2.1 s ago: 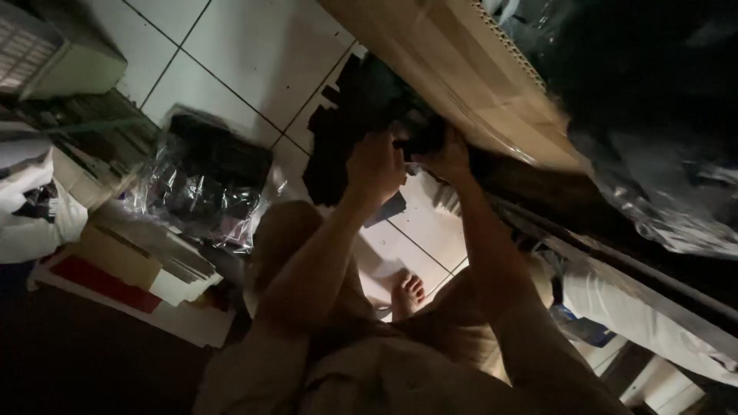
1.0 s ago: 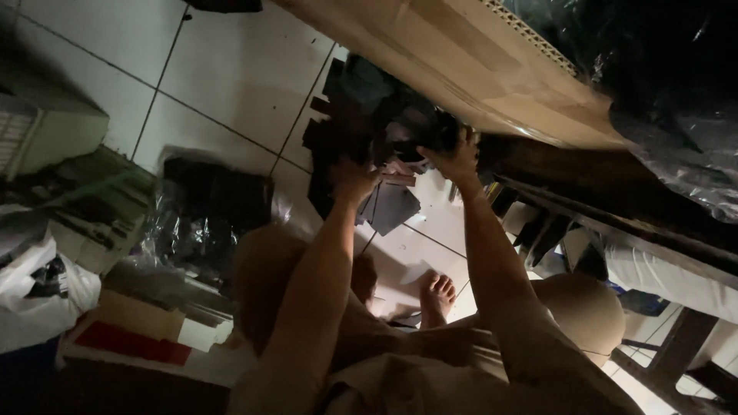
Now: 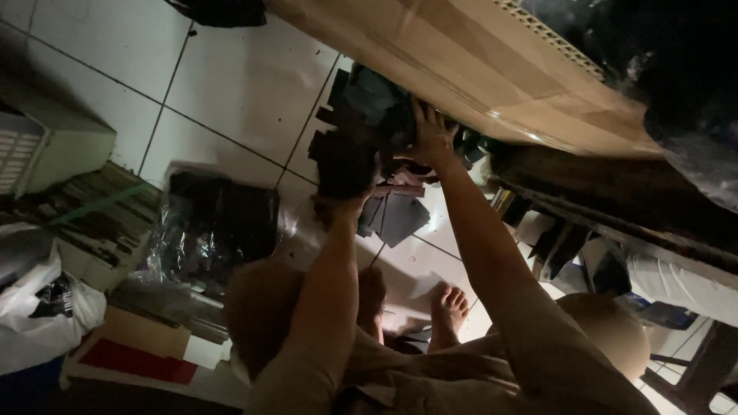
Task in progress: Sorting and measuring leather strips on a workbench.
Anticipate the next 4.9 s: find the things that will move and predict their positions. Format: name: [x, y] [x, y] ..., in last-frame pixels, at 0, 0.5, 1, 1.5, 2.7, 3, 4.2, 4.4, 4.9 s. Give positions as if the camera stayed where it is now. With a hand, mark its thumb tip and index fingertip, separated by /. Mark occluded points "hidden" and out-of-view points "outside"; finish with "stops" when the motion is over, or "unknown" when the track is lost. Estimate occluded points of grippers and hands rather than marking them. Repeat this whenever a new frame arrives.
pile of dark leather scraps: [371, 136] [374, 134] [385, 139] [392, 140] [403, 142] [414, 141] [415, 146] [424, 145] [413, 150]
left hand: [319, 167]/[295, 163] [377, 156]/[332, 150] [367, 139]/[326, 127] [359, 112]/[330, 88] [345, 95]/[327, 69] [353, 94]/[330, 66] [353, 92]/[337, 68] [358, 94]/[339, 72] [352, 90]/[335, 70]
right hand: [396, 157]/[413, 97] [396, 169]/[429, 113] [401, 182]/[412, 138] [433, 149]/[443, 118] [429, 146]/[426, 126] [408, 168]/[403, 133] [428, 142]/[430, 131] [385, 175]/[390, 159] [435, 157]/[452, 142]

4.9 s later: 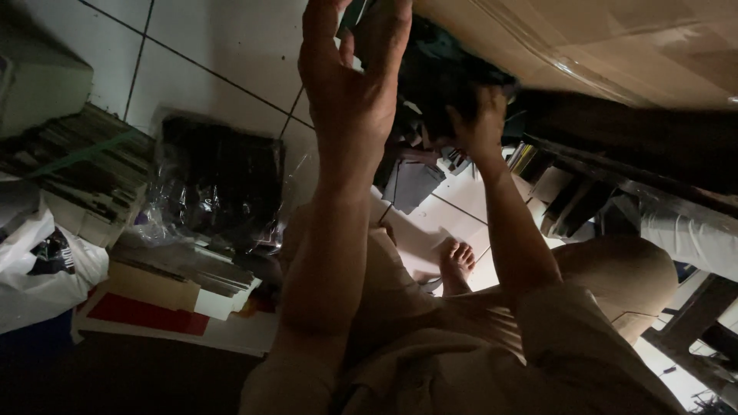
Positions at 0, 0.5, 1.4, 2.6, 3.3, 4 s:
left hand: [404, 10]/outside [420, 21]/outside [449, 27]/outside [462, 27]/outside stops
right hand: [454, 106]/[473, 89] [458, 119]/[477, 93] [439, 128]/[444, 107] [428, 101]/[468, 81] [443, 135]/[451, 115] [452, 136]/[487, 94]

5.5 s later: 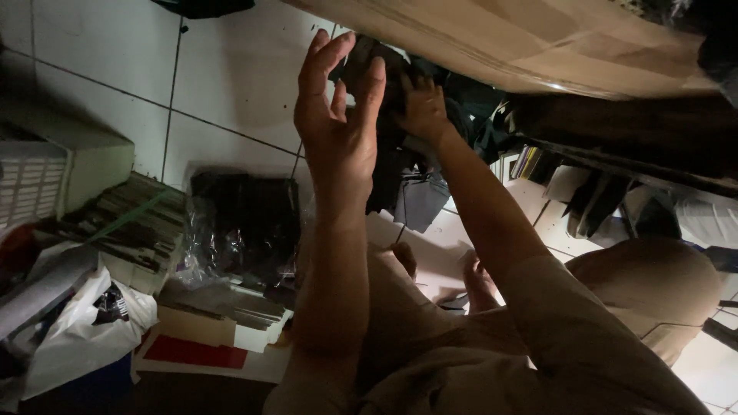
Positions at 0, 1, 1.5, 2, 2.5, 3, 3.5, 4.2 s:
left hand: [378, 72]/[354, 44] [406, 66]/[385, 44] [409, 62]/[387, 38] [403, 67]/[379, 44] [384, 76]/[356, 46] [373, 80]/[349, 56] [350, 81]/[319, 52] [344, 84]/[309, 54]
right hand: [394, 118]/[402, 74] [453, 123]/[469, 103] [470, 143]/[472, 119] [495, 137]/[515, 114] [490, 141]/[503, 117] [405, 210]/[418, 181] [370, 201]/[366, 165] [385, 186]/[383, 153]

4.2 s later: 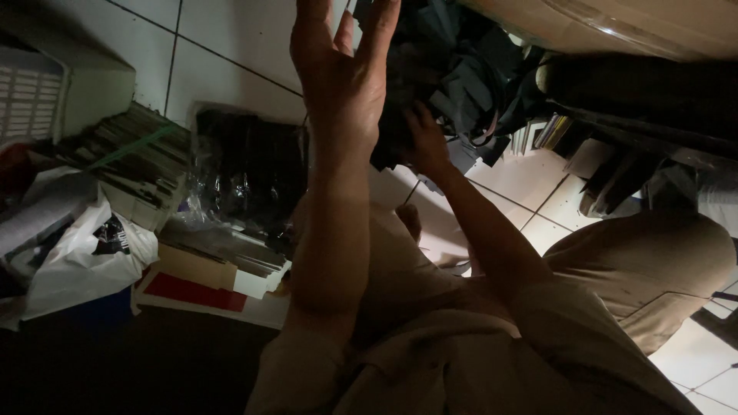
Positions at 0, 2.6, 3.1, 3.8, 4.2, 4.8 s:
pile of dark leather scraps: [441, 86] [448, 109] [450, 127] [463, 109] [472, 112] [423, 66]
black leather strip: hidden hidden [473, 74] [471, 58] [488, 67] [579, 69]
right hand: [399, 145]/[402, 108] [454, 116]/[454, 110] [446, 103]/[445, 111] [419, 139]/[421, 132] [430, 144]/[431, 134] [580, 131]/[578, 136]

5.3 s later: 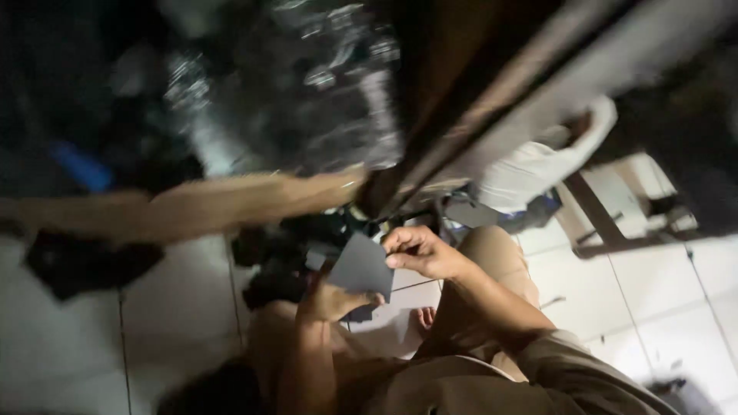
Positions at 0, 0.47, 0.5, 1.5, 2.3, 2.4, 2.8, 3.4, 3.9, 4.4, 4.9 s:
black leather strip: [362, 267] [533, 238] [547, 237] outside outside outside outside outside outside stops
left hand: [388, 295]/[371, 263] [540, 249]/[524, 252] [555, 246]/[538, 250] unknown
right hand: [386, 263]/[385, 258] [551, 256]/[566, 262] [569, 253]/[579, 260] unknown

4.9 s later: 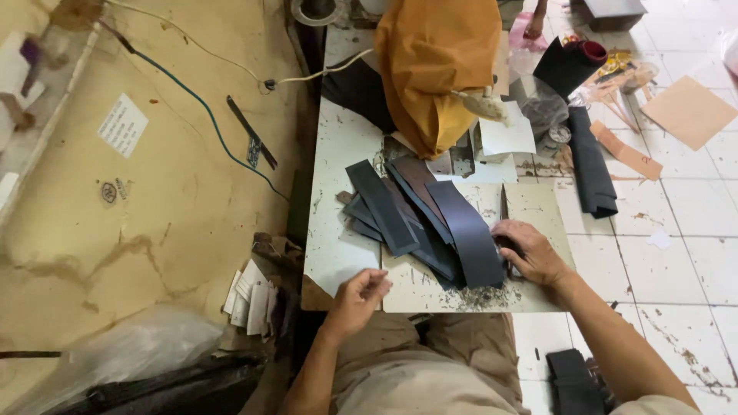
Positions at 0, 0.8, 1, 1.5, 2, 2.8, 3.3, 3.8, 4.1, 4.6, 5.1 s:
black leather strip: [467, 234] [464, 224] [456, 224] [458, 234] [444, 236] [351, 255] stops
brown leather strip: [419, 184] [419, 184] [419, 184] [419, 184] [419, 184] [437, 201] [446, 220] [442, 215] [521, 241] [544, 239] [540, 230]
left hand: [387, 286]/[388, 276] [420, 243]/[412, 237] [432, 249]/[426, 240] [445, 255]/[438, 245] [437, 241]/[424, 226] [349, 253]/[321, 237] [446, 234]/[452, 221] [449, 253]/[453, 248] [501, 246]/[509, 234] [488, 252]/[485, 218] [476, 257]/[478, 226]
right hand: [500, 250]/[491, 234] [478, 232]/[487, 217] [480, 230]/[481, 227] [463, 244]/[474, 219] [459, 244]/[462, 224] [454, 238]/[470, 219] [479, 234]/[477, 238] [486, 246]/[480, 252] [519, 245]/[521, 235] [557, 226]/[558, 220] [501, 254]/[512, 229]

